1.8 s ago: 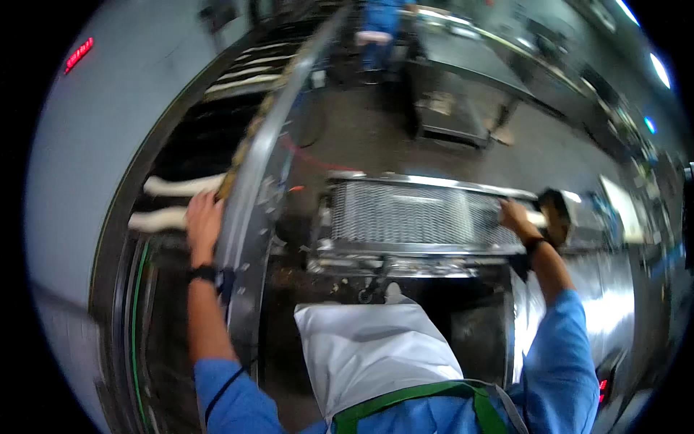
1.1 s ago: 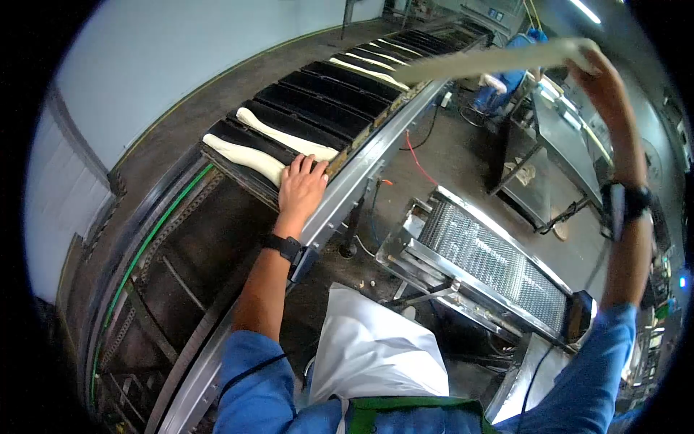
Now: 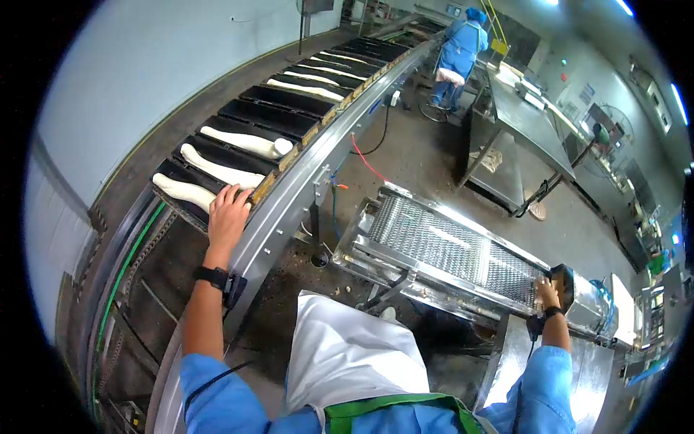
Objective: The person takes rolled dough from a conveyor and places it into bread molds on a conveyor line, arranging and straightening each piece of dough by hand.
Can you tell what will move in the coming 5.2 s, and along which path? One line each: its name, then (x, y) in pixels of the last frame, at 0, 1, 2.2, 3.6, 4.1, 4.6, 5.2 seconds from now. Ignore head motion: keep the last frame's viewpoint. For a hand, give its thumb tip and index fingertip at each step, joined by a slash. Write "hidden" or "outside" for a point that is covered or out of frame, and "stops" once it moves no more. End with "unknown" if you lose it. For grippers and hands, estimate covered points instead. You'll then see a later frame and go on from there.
rolled dough log: (247, 142) (247, 142) (160, 254) (118, 298) stops
rolled dough log: hidden (440, 129) (175, 216) (138, 260) (134, 256) (145, 238) (145, 238)
rolled dough log: hidden hidden hidden (407, 138) (164, 240) (164, 218) (174, 202)
black five-slot bread mold: (245, 146) (191, 191) (135, 300) (135, 300) (135, 300) (135, 300) (144, 252)
left hand: (246, 206)/(247, 190) (204, 257)/(200, 243) (158, 267)/(162, 253) (171, 292)/(159, 285) (159, 285)/(147, 274) (197, 263)/(191, 248) (176, 276)/(176, 237)
right hand: (535, 291)/(536, 280) (573, 76)/(562, 69) (481, 279)/(481, 268) (554, 103)/(538, 75) (368, 242)/(343, 219) (487, 211)/(480, 205) (539, 207)/(538, 194)

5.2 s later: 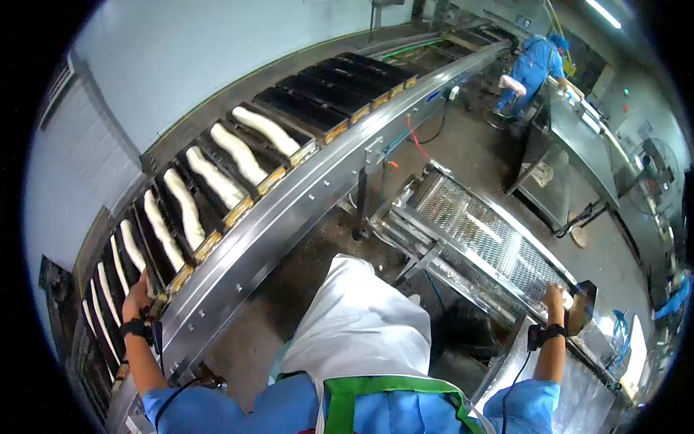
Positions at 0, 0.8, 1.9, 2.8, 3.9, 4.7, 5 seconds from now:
rolled dough log: (565, 298) (530, 123) (312, 114) (315, 106) stops
rolled dough log: hidden hidden hidden (550, 228) (345, 96) stops
black five-slot bread mold: (113, 293) (129, 255) hidden hidden hidden hidden hidden
black five-slot bread mold: (334, 91) (334, 91) (372, 87) (379, 84) (364, 82) (380, 83) (376, 81)
left hand: (141, 300)/(144, 268) (295, 152)/(291, 134) (346, 122)/(337, 112) (360, 110)/(357, 112) stops
right hand: (540, 299)/(546, 280) (572, 106)/(573, 98) (488, 197)/(490, 188) (533, 218)/(536, 211) (428, 131)/(426, 125) (545, 241)/(545, 240) (543, 242)/(545, 239)

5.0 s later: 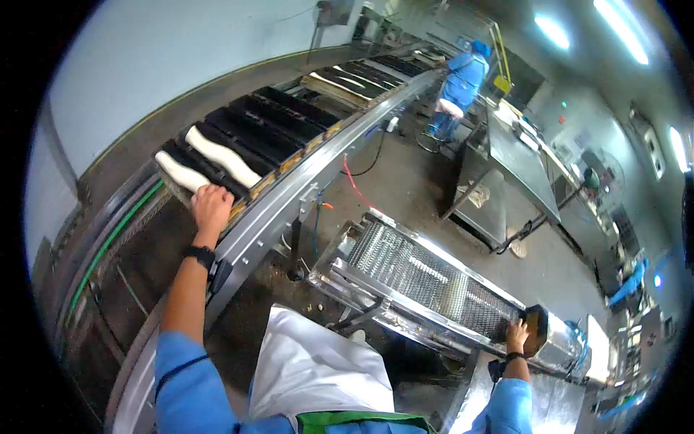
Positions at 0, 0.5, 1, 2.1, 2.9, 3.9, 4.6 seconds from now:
rolled dough log: hidden (527, 250) (207, 139) (188, 163) (147, 224) (99, 250) (99, 250)
rolled dough log: hidden hidden hidden hidden (515, 330) (488, 220) (157, 199)
black five-slot bread mold: (249, 139) (230, 145) (217, 146) (201, 168) (201, 168) (121, 260) (113, 264)
left hand: (226, 194)/(222, 196) (223, 196)/(220, 199) (215, 200)/(213, 200) (203, 169)/(203, 167) (158, 243)/(159, 229) (159, 292)/(139, 283) (161, 289)/(137, 278)
right hand: (509, 328)/(512, 322) (585, 195)/(582, 196) (292, 134)/(296, 121) (498, 336)/(495, 333) (491, 331)/(495, 318) (569, 166)/(563, 146) (313, 270)/(308, 239)

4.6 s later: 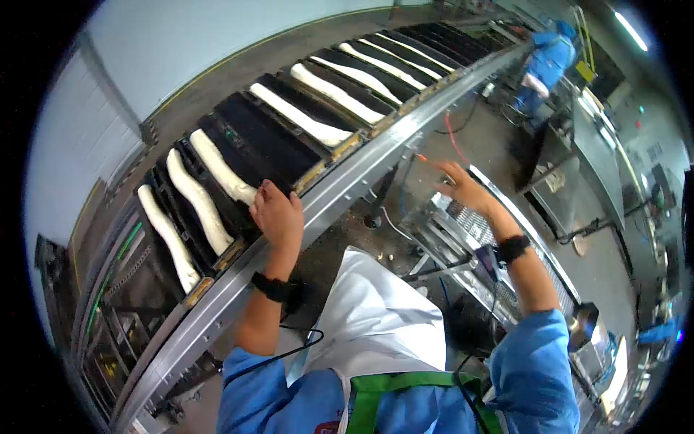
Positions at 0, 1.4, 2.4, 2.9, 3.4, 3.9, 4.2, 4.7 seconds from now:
rolled dough log: hidden outside (253, 137) (252, 139) (223, 152) (186, 219) stops
rolled dough log: hidden hidden hidden (592, 244) (592, 244) (592, 244) (587, 228) (557, 216)
black five-slot bread mold: (239, 168) (218, 189) (220, 204) stops
left hand: (290, 194)/(267, 182) (296, 199)/(271, 178) (273, 152)/(282, 147) (294, 163)/(277, 143) (332, 153)/(317, 147) (452, 162)/(453, 137) (438, 160)/(437, 138) (425, 156)/(422, 144)
right hand: (436, 189)/(433, 167) (578, 130)/(577, 102) (543, 307)/(552, 292) (551, 267)/(557, 251) (561, 254)/(566, 240) (573, 254)/(575, 249) (586, 249)/(590, 239) (577, 234)/(582, 227)

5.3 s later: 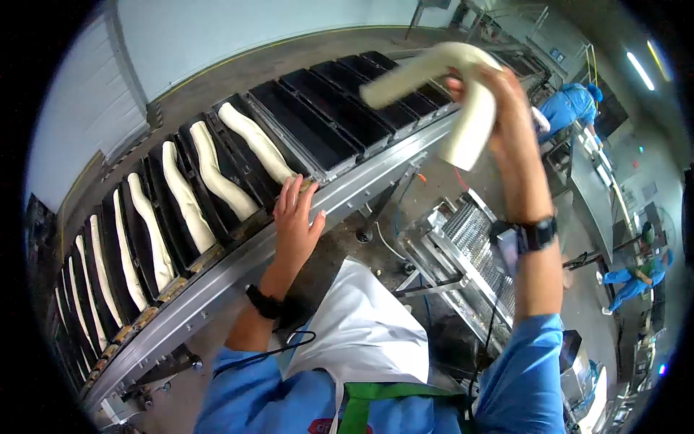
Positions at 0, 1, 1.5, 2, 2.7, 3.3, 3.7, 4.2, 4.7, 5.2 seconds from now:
rolled dough log: (447, 63) (302, 124) (310, 119) (343, 111) (358, 121) stops
rolled dough log: hidden (560, 282) (566, 263) (534, 138) (373, 110) (392, 104) (380, 103) (369, 110) stops
rolled dough log: hidden hidden hidden hidden hidden (551, 269) (543, 257) (498, 108) (389, 107) (389, 107)
black five-slot bread mold: (347, 109) (347, 109) (347, 109) (380, 106) (408, 105) (445, 102) (445, 102) (404, 103) (394, 103) (409, 108)
left hand: (319, 212)/(316, 186) (313, 159)/(305, 155) (323, 161)/(318, 161) (366, 144)/(358, 143) (381, 144)/(376, 143) (406, 113)/(399, 118) (396, 129)/(388, 123) (386, 139)/(387, 136) (381, 141)/(383, 137) (387, 140)/(389, 136)
right hand: (485, 65)/(471, 59) (546, 304)/(553, 281) (543, 244)/(548, 232) (591, 135)/(590, 127) (487, 198)/(490, 187) (536, 272)/(539, 254) (536, 250)/(542, 241) (551, 108)/(549, 106) (425, 141)/(421, 129) (538, 279)/(540, 270)

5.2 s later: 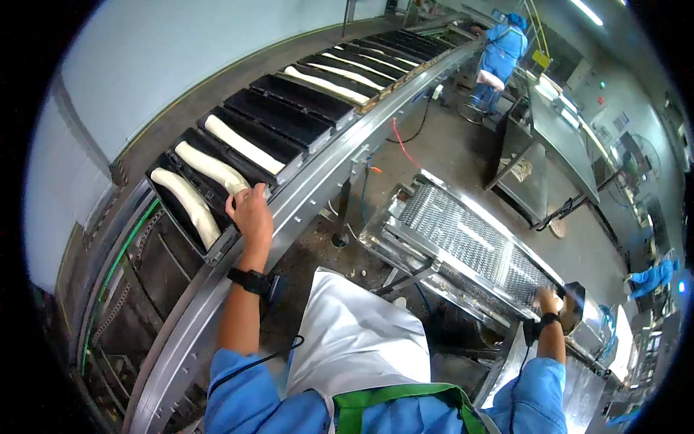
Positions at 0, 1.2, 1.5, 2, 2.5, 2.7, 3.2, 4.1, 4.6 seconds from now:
rolled dough log: (560, 303) (270, 126) stops
rolled dough log: hidden hidden hidden hidden (574, 299) (562, 232) (178, 205) (193, 183) (199, 168)
black five-slot bread mold: (247, 150) (235, 151) (247, 151) (235, 173) (202, 197) (185, 215) (157, 248) stops
left hand: (261, 194)/(263, 187) (259, 194)/(261, 187) (255, 199)/(257, 189) (226, 230)/(218, 219) (202, 270)/(196, 263) (189, 286)/(185, 281) (174, 306)/(160, 297) (215, 192)/(205, 193) (223, 194)/(216, 197)
right hand: (535, 296)/(537, 282) (355, 138)/(355, 125) (466, 220)/(464, 204) (550, 307)/(552, 294) (565, 272)/(570, 266) (609, 214)/(610, 199) (307, 260)/(280, 190) (557, 317)/(549, 316) (549, 262)/(549, 259)

